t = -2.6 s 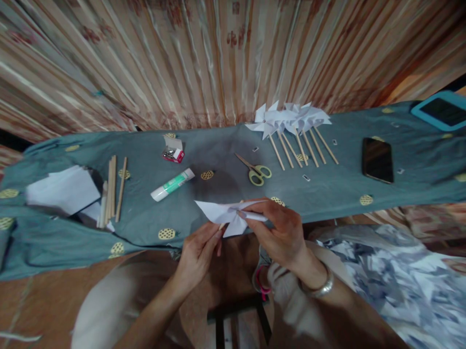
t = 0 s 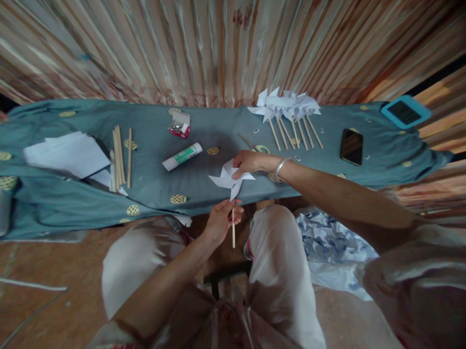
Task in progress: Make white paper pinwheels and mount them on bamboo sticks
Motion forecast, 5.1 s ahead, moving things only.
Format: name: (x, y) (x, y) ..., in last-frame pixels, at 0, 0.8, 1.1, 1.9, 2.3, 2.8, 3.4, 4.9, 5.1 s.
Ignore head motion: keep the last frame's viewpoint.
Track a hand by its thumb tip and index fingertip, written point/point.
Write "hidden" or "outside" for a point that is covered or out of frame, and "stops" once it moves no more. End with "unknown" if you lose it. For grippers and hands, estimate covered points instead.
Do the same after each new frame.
white paper pinwheel: (232, 178) (217, 168) (218, 161) (219, 162) (219, 164) (217, 166) (217, 166) (216, 163) (213, 161)
bamboo stick: (233, 214) (211, 207) (201, 196) (209, 190) stops
left hand: (240, 198)/(240, 203) (221, 190)/(222, 195) (211, 179)/(211, 186) (209, 171)/(212, 166) (211, 168)/(212, 170) (214, 169)/(214, 176) (212, 168)/(211, 169) (219, 165)/(208, 151) (217, 164)/(206, 151)
right hand: (233, 179)/(238, 176) (217, 171)/(220, 169) (220, 163)/(220, 163) (220, 162)/(220, 165) (220, 164)/(221, 167) (217, 166)/(218, 169) (218, 166)/(217, 166) (218, 166)/(222, 166) (223, 160)/(228, 159)

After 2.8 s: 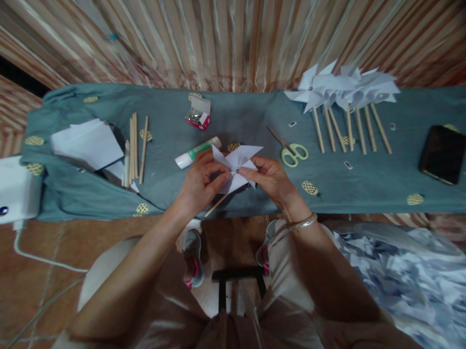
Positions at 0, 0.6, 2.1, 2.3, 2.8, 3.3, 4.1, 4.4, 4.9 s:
white paper pinwheel: (237, 170) (237, 170) (236, 166) (233, 163) (233, 164) (231, 162) (240, 167) (241, 167) (246, 166)
left hand: (233, 174)/(232, 181) (231, 171)/(230, 172) (239, 168)/(228, 148) (237, 166)/(225, 149) (240, 168)/(230, 147) (235, 164)/(226, 147) (244, 170)/(235, 153) (246, 173)/(231, 145) (234, 174)/(235, 171)
right hand: (237, 171)/(238, 172) (239, 171)/(237, 168) (238, 171)/(244, 170) (247, 164)/(253, 160) (242, 170)/(243, 167) (244, 169)/(247, 169) (239, 169)/(246, 173) (243, 168)/(246, 171) (247, 166)/(248, 169)

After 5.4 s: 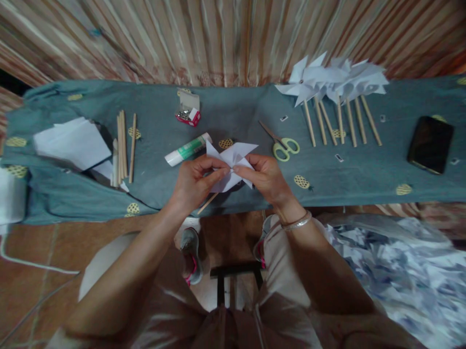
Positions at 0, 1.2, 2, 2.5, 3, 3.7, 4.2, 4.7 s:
white paper pinwheel: (232, 166) (233, 166) (234, 163) (232, 165) (224, 154) (215, 146) (216, 148) (220, 150)
left hand: (230, 170)/(228, 171) (229, 171)/(229, 173) (238, 167)/(235, 164) (235, 168)/(233, 164) (226, 159)/(224, 156) (222, 147)/(214, 147) (219, 150)/(214, 147) (225, 155)/(220, 149)
right hand: (231, 168)/(236, 174) (230, 171)/(231, 172) (235, 166)/(239, 170) (233, 168)/(239, 171) (262, 147)/(262, 153) (245, 172)/(241, 176) (246, 177)/(243, 178) (242, 177)/(244, 181)

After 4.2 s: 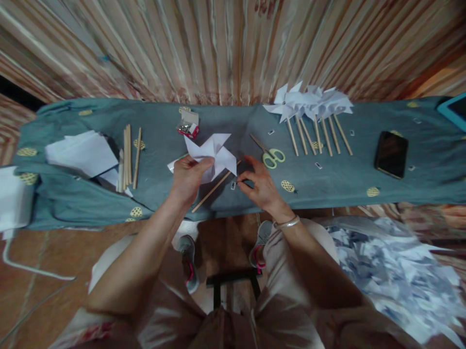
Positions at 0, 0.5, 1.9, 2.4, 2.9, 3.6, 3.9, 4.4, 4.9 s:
white paper pinwheel: (213, 157) (217, 159) (227, 169) stops
left hand: (216, 159)/(212, 156) (222, 163)/(217, 158) (236, 176)/(232, 171) stops

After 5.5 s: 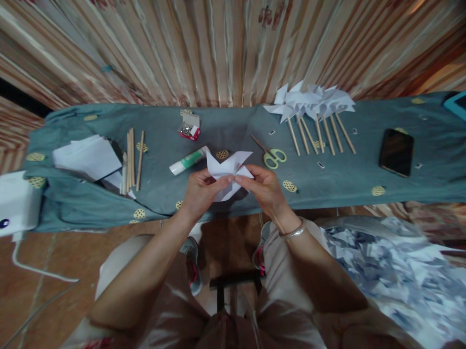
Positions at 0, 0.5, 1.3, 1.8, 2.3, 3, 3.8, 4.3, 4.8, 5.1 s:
white paper pinwheel: (229, 174) (235, 175) (236, 172) (236, 171) (236, 173) (257, 163) (261, 176) (242, 192) (245, 192) (246, 191)
bamboo stick: hidden hidden hidden hidden hidden (224, 182) (227, 187) (233, 191) (231, 195) (232, 195)
small metal thumbtack: hidden hidden (235, 173) (236, 173) (236, 174) (258, 163) (263, 176) hidden hidden hidden
left hand: (238, 177)/(233, 172) (240, 178)/(234, 174) (238, 174)/(234, 170) (240, 173)/(237, 168) (240, 176)/(236, 172) (222, 163)/(224, 167) (236, 185)/(238, 183) (236, 195)/(235, 199) (233, 197)/(232, 204) (234, 198)/(234, 204)
right hand: (233, 179)/(234, 173) (235, 178)/(240, 179) (234, 175)/(238, 174) (235, 175)/(238, 175) (237, 174)/(238, 176) (257, 164)/(258, 160) (263, 177)/(265, 171) (254, 193)/(248, 193) (260, 193)/(251, 190) (260, 192)/(250, 189)

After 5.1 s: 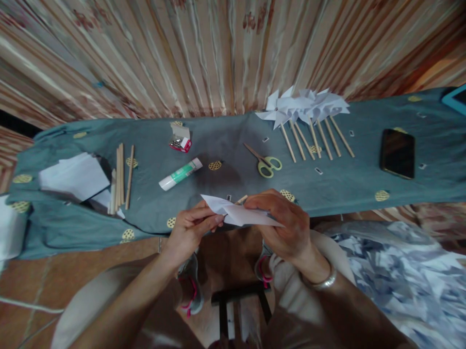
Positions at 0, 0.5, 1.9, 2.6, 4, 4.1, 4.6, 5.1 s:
white paper pinwheel: (237, 211) (239, 215) (230, 191) (222, 210) stops
bamboo stick: (225, 212) (226, 214) (211, 239) (222, 260) (225, 260) (223, 261) (223, 258) (226, 260)
left hand: (226, 217)/(227, 222) (225, 218)/(226, 218) (227, 220)/(223, 210) (231, 237)/(226, 231) (230, 238)/(227, 231) (230, 238)/(227, 232) (230, 238)/(228, 235) (229, 254)/(237, 246)
right hand: (252, 211)/(240, 210) (249, 215)/(240, 213) (228, 192)/(231, 189) (228, 211)/(230, 209) (229, 211)/(232, 210) (229, 211)/(233, 209) (229, 211)/(234, 207) (227, 211)/(233, 203)

